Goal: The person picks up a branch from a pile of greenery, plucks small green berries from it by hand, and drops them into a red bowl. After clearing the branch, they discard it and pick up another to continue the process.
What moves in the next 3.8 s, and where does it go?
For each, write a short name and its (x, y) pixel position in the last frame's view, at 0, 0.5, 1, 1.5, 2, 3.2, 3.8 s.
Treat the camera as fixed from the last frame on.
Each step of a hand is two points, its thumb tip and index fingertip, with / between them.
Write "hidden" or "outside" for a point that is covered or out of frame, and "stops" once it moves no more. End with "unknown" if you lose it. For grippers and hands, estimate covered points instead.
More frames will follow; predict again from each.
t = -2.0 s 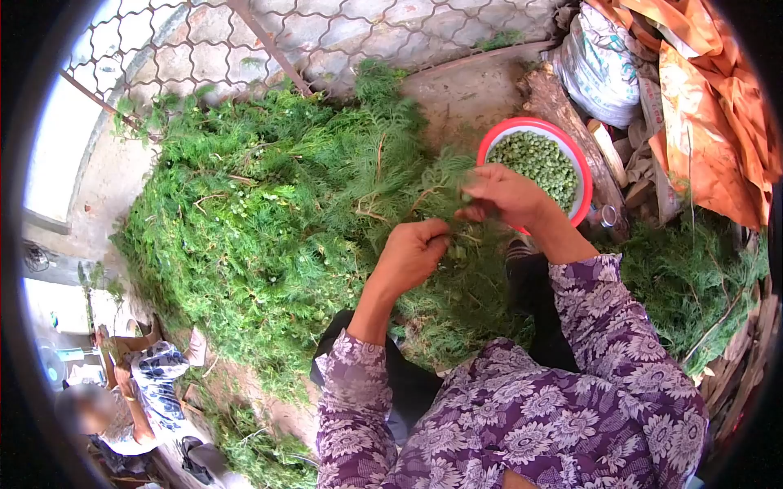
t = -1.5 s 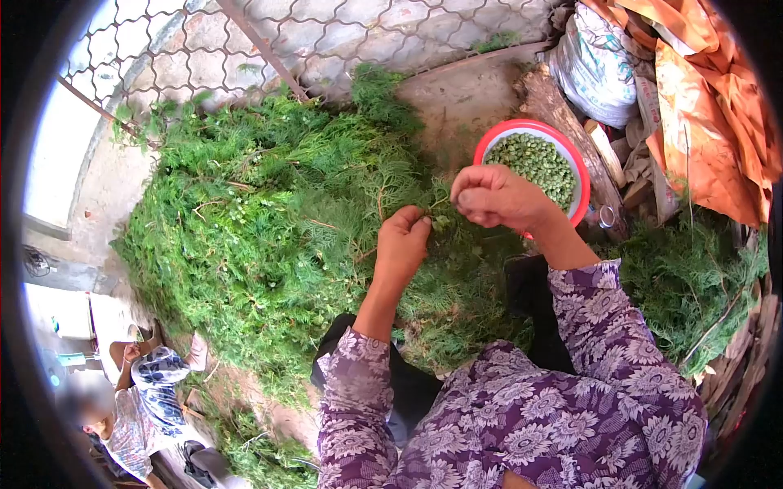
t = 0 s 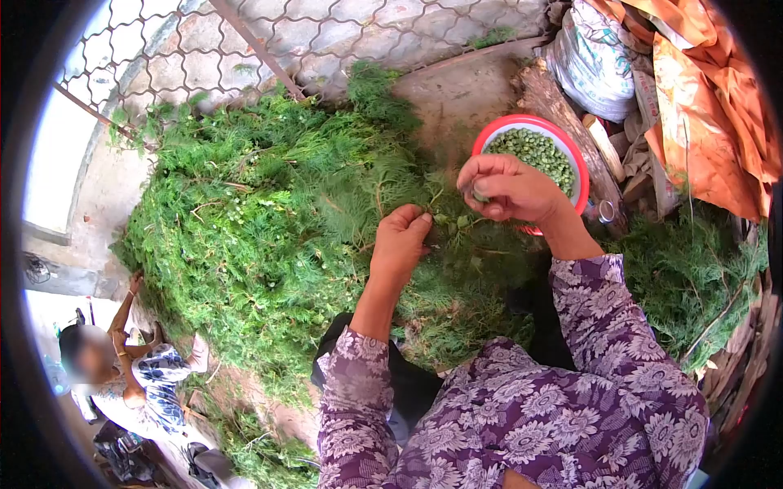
green conifer branch with berries: (432, 225) (432, 223) (429, 225) (426, 204) (424, 201) (423, 191) (425, 192)
left hand: (430, 214)/(433, 218) (429, 211)/(432, 217) (424, 213)/(428, 218) (403, 207)/(407, 205) (394, 208)/(406, 205) (414, 212)/(411, 207) (416, 212)/(412, 206)
right hand: (477, 187)/(471, 190) (444, 226)/(443, 207) (458, 217)/(462, 220) (539, 133)/(545, 116) (470, 182)/(467, 165) (481, 158)/(475, 146) (449, 194)/(459, 182)

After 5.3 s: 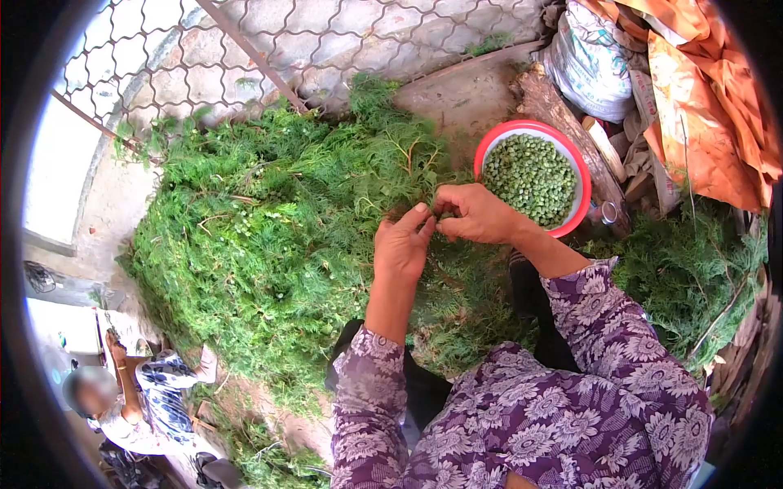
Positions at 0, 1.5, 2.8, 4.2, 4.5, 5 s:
green conifer branch with berries: (418, 196) (427, 191) (430, 191) (438, 186) (442, 185) (448, 190)
left hand: (419, 205)/(408, 195) (430, 206)/(413, 202) (423, 206)/(421, 204) (432, 209)/(427, 208) (434, 210)/(432, 207) (439, 212)/(435, 211)
right hand: (444, 227)/(440, 216) (465, 182)/(462, 183) (536, 132)/(538, 118) (467, 191)/(454, 178) (463, 190)/(452, 180) (475, 215)/(470, 194)

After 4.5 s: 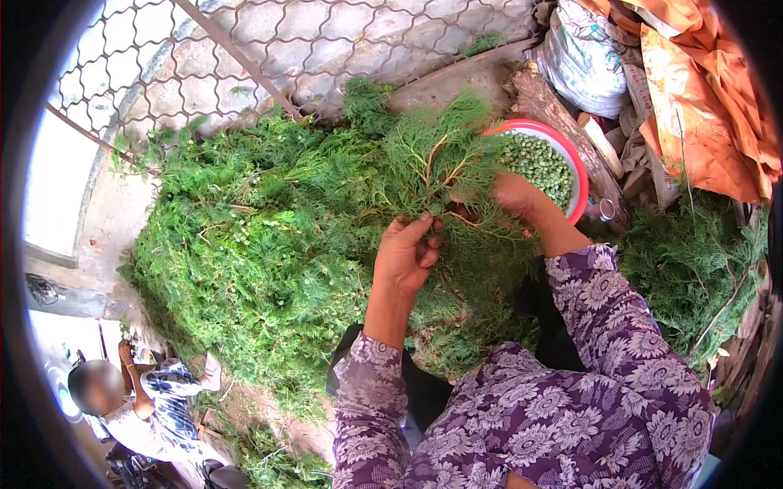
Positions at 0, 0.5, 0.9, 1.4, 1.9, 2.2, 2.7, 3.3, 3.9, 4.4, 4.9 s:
green conifer branch with berries: (434, 189) (442, 194) (436, 193) (413, 198) (424, 197) (429, 197) (421, 195) (396, 193) (426, 214) (427, 211) (432, 213)
left hand: (427, 214)/(425, 211) (433, 216)/(428, 215) (428, 212)/(424, 213) (410, 216)/(404, 217) (419, 214)/(416, 210) (426, 216)/(425, 211) (419, 209)/(412, 211) (389, 206)/(387, 209) (420, 212)/(425, 215) (425, 217)/(428, 217) (433, 219)/(433, 219)
right hand: (455, 194)/(444, 184) (470, 217)/(465, 196) (449, 211)/(437, 188) (483, 141)/(471, 143) (437, 207)/(441, 202) (439, 212)/(449, 205) (448, 219)/(450, 221) (507, 142)/(498, 132) (452, 175)/(451, 156) (443, 211)/(434, 190) (450, 202)/(449, 195)

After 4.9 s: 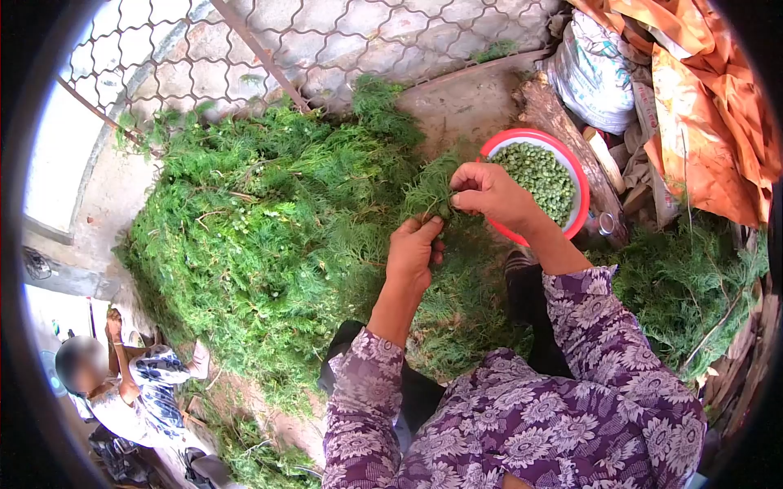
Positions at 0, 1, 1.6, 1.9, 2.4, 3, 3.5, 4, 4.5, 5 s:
green conifer branch with berries: (438, 211) (441, 215) (437, 214) (437, 212) (437, 218) (420, 235) (401, 237) (392, 226) (428, 161) (406, 179)
left hand: (438, 218)/(438, 217) (447, 221)/(445, 218) (444, 221)/(439, 218) (446, 222)/(442, 219) (450, 225)/(449, 218) (440, 232)/(447, 210) (448, 251)/(464, 226) (438, 232)/(452, 205) (461, 227)/(452, 211) (407, 193)/(399, 193)
right hand: (457, 202)/(456, 194) (464, 192)/(455, 183) (446, 228)/(445, 209) (450, 224)/(447, 203) (467, 197)/(459, 192) (551, 145)/(564, 126) (487, 178)/(489, 153) (481, 235)/(461, 213) (479, 187)/(481, 171) (455, 217)/(456, 197)

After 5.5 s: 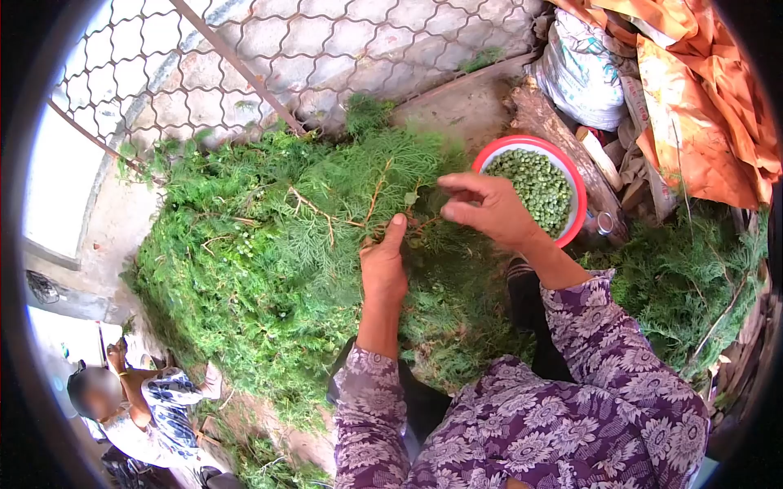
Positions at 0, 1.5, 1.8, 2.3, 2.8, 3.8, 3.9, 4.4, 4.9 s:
green conifer branch with berries: (379, 210) (372, 222) (382, 223) (356, 236) (383, 233) (368, 237) (370, 238) (377, 237) (380, 225)
left hand: (398, 217)/(400, 210) (345, 225)/(352, 223) (366, 225)/(378, 222) (365, 224)/(369, 230) (403, 226)/(401, 228) (375, 223)/(390, 222) (375, 224)/(390, 222) (380, 225)/(396, 224) (350, 223)/(366, 218)
right hand: (449, 216)/(443, 184) (471, 273)/(463, 259) (478, 212)/(470, 205) (508, 140)/(505, 143) (424, 253)/(429, 233) (444, 230)/(436, 223) (434, 247)/(426, 230) (427, 248)/(428, 245) (491, 168)/(485, 163)

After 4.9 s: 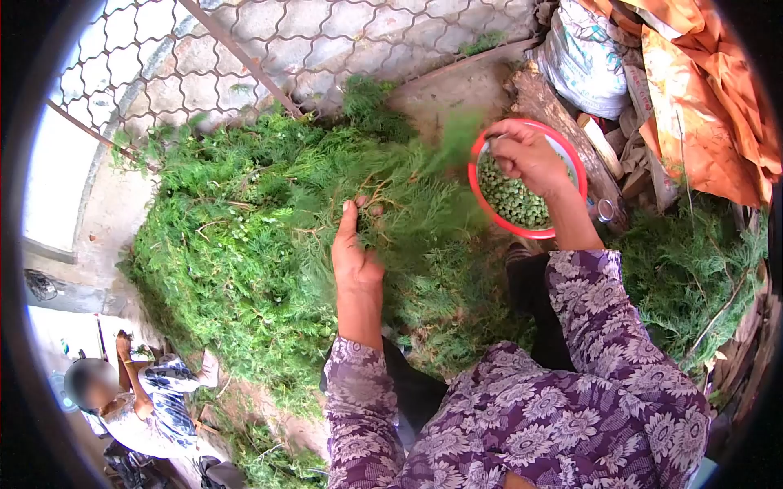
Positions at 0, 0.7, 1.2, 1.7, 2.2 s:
green conifer branch with berries: (377, 205) (364, 202) (455, 186) (508, 152) (489, 182)
left hand: (345, 203)/(362, 198) (417, 224)/(408, 236) (429, 242)/(416, 209) (438, 239)/(417, 212) (430, 223)/(424, 209)
right hand: (493, 147)/(486, 142) (463, 175)/(457, 154) (474, 200)/(455, 167) (532, 122)/(533, 115) (512, 154)/(525, 138)

